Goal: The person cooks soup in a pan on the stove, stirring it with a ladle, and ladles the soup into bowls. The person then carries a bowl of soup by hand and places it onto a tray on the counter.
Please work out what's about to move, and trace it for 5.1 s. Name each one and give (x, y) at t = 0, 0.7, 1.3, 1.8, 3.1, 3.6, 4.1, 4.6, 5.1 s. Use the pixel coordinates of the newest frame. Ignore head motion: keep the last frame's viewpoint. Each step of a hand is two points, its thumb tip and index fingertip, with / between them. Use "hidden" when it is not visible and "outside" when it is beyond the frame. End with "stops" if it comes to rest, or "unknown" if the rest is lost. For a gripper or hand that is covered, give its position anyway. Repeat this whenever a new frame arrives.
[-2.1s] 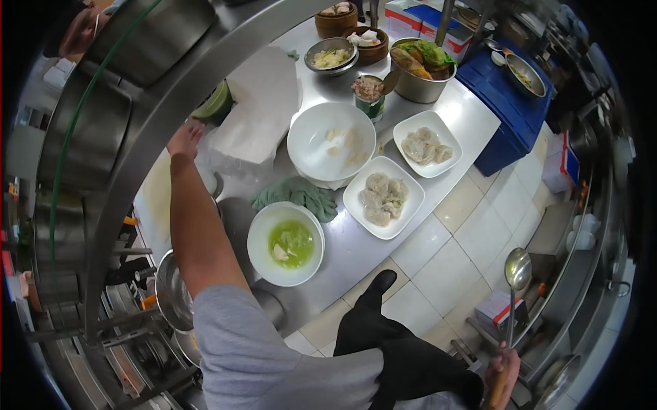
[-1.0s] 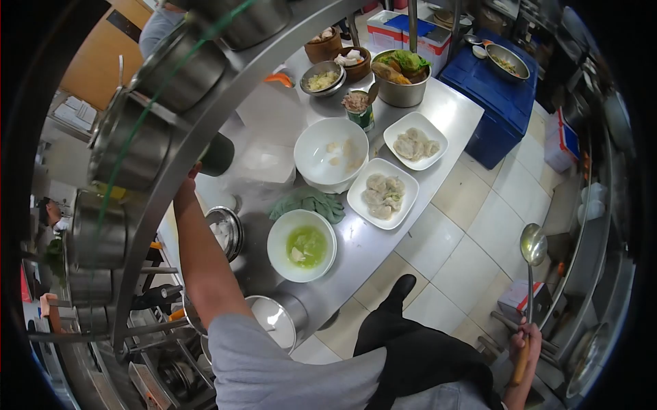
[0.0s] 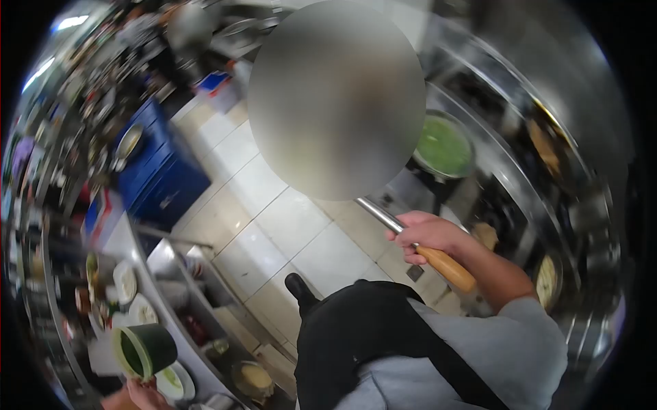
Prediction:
green plastic pitcher: (145, 351) (449, 134) (509, 112) (510, 111) (521, 117) (518, 111) (420, 109) (117, 210) (106, 242)
steel ladle with wooden handle: (378, 213) (501, 210) (513, 175) (517, 172) (521, 174) (501, 176) (477, 184) (451, 183) (454, 193)
left hand: (129, 373)/(132, 369) (326, 133)/(327, 133) (415, 91)/(412, 95) (423, 86)/(419, 91) (434, 90)/(430, 94) (421, 96)/(420, 98) (324, 128)/(326, 128) (126, 225)/(130, 221) (106, 254)/(108, 257)
right hand: (400, 242)/(392, 235) (501, 221)/(501, 229) (517, 200)/(514, 205) (519, 190)/(517, 196) (525, 194)/(521, 200) (506, 211)/(507, 214) (482, 209)/(481, 208) (453, 203)/(454, 208) (451, 203)/(454, 200)

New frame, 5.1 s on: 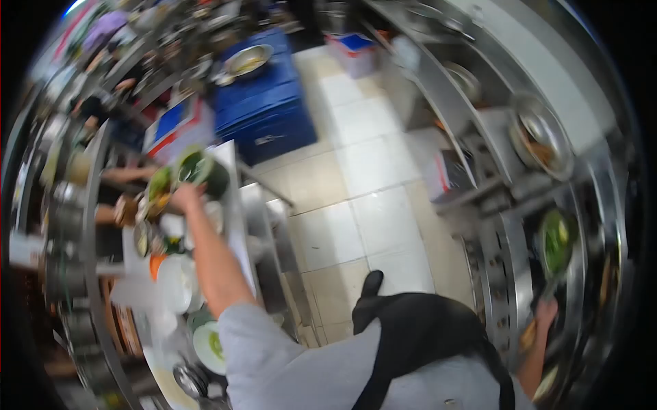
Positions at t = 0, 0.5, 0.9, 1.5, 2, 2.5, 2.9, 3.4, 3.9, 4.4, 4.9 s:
steel ladle with wooden handle: (547, 292) (553, 293) (557, 294) (567, 284) (562, 293) (550, 290) (561, 278) (570, 292) (572, 294) (569, 269) (569, 299)

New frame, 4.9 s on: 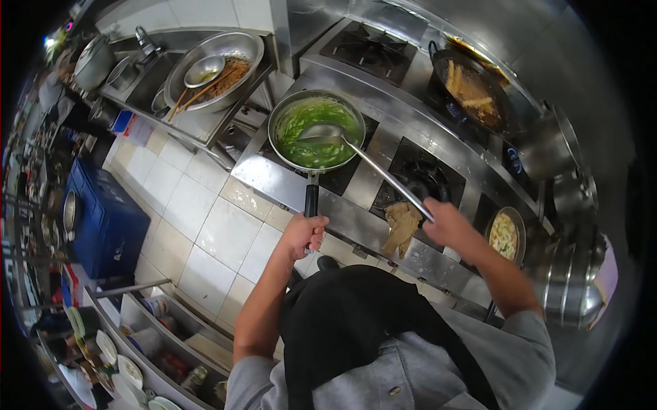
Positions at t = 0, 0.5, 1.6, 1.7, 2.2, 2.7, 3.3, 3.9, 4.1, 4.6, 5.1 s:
steel ladle with wooden handle: (378, 169) (360, 168) (330, 198) (315, 204) (228, 231) (209, 321) (201, 294) (210, 322) (205, 289) (216, 273) (209, 340)
steel pan with black handle: (316, 130) (318, 127) (260, 159) (242, 173) (181, 257) (165, 301) (161, 317) (170, 305) (169, 305) (167, 296) (163, 336)
left hand: (327, 221)/(318, 224) (329, 219)/(320, 221) (298, 262)/(287, 267) (286, 276)/(275, 282) (249, 337)/(241, 341) (236, 362)/(230, 365) (229, 367)/(227, 371) (235, 359)/(232, 363) (236, 360)/(232, 365) (240, 349)/(236, 353) (240, 375)/(238, 380)
right hand: (430, 222)/(428, 213) (398, 217)/(400, 210) (367, 250)/(368, 244) (364, 262)/(364, 255) (287, 267)/(290, 255) (261, 350)/(260, 344) (248, 318)/(249, 310) (263, 357)/(263, 351) (256, 320)/(261, 309) (263, 295)/(265, 286) (247, 352)/(246, 348)

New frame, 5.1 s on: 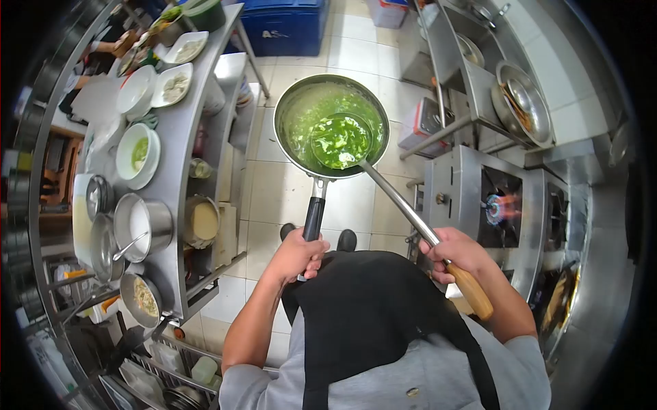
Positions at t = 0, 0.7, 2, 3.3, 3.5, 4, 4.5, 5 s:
steel ladle with wooden handle: (398, 202) (219, 195) (131, 161) (237, 164) (224, 171) (151, 150) (153, 152) (195, 112)
steel pan with black handle: (331, 126) (192, 161) (167, 161) (201, 134) (199, 134) (186, 138) (183, 141) (191, 133)
left hand: (328, 246)/(316, 245) (215, 272)/(204, 273) (195, 268)/(187, 271) (216, 238)/(207, 238) (215, 238)/(206, 240) (208, 243)/(198, 248) (205, 248)/(195, 253) (204, 244)/(195, 244)
right hand: (431, 257)/(429, 251) (271, 258)/(269, 248) (158, 194)/(166, 189) (270, 206)/(277, 205) (258, 210)/(258, 207) (175, 185)/(179, 181) (185, 178)/(188, 173) (223, 167)/(230, 161)

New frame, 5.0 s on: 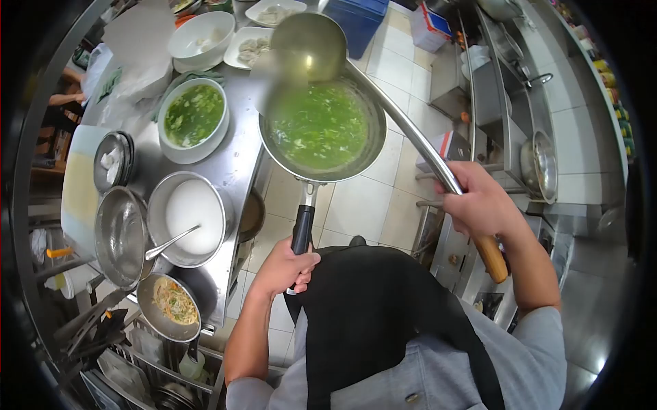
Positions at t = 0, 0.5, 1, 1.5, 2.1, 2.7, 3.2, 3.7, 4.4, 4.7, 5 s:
steel ladle with wooden handle: (398, 121) (425, 162) (412, 153) (408, 164) (416, 161) (373, 173) (334, 127) (263, 119) (412, 140) (452, 130) (467, 121)
steel pan with black handle: (322, 123) (329, 116) (329, 110) (329, 105) (327, 105) (326, 107) (310, 104) (309, 111) (349, 103) (402, 87) (441, 80)
right hand: (445, 204)/(444, 198) (457, 225)/(463, 222) (444, 211)/(448, 209) (451, 250)/(459, 246) (444, 227)/(450, 227) (423, 236)/(417, 231) (393, 193)/(394, 193) (309, 190)/(315, 184) (447, 223)/(447, 217) (472, 188)/(476, 187) (483, 161)/(485, 163)

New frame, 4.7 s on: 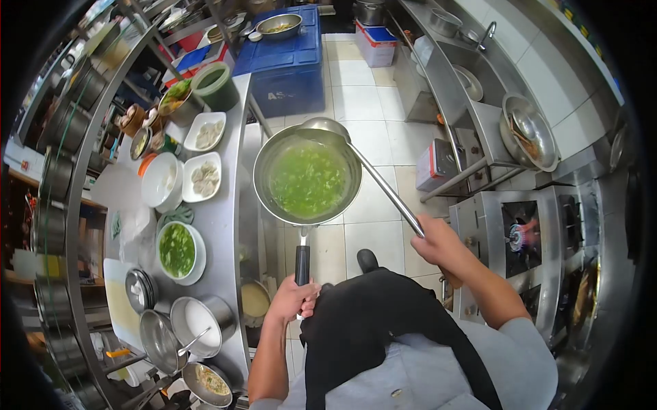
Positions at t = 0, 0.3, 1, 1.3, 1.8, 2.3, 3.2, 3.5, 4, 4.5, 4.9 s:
steel ladle with wooden handle: (380, 182) (402, 156) (377, 168) (293, 207) (208, 239) (329, 160) (486, 89) (472, 84) hidden hidden hidden
steel pan with black handle: (307, 174) (348, 136) (316, 166) (271, 206) (277, 177) (284, 152) (468, 54) (459, 69) hidden hidden hidden
left hand: (321, 286)/(308, 288) (363, 244)/(350, 246) (348, 268)/(338, 272) (322, 303)/(310, 308) unknown
right hand: (416, 238)/(424, 232) (430, 195)/(436, 194) (429, 200)/(428, 199) (366, 239)/(362, 237) (253, 266)/(255, 262) (380, 188)/(376, 186) (485, 95)/(486, 100) (485, 105)/(489, 110) (364, 70)/(361, 73) (186, 223)/(190, 231) (175, 224)/(177, 239)

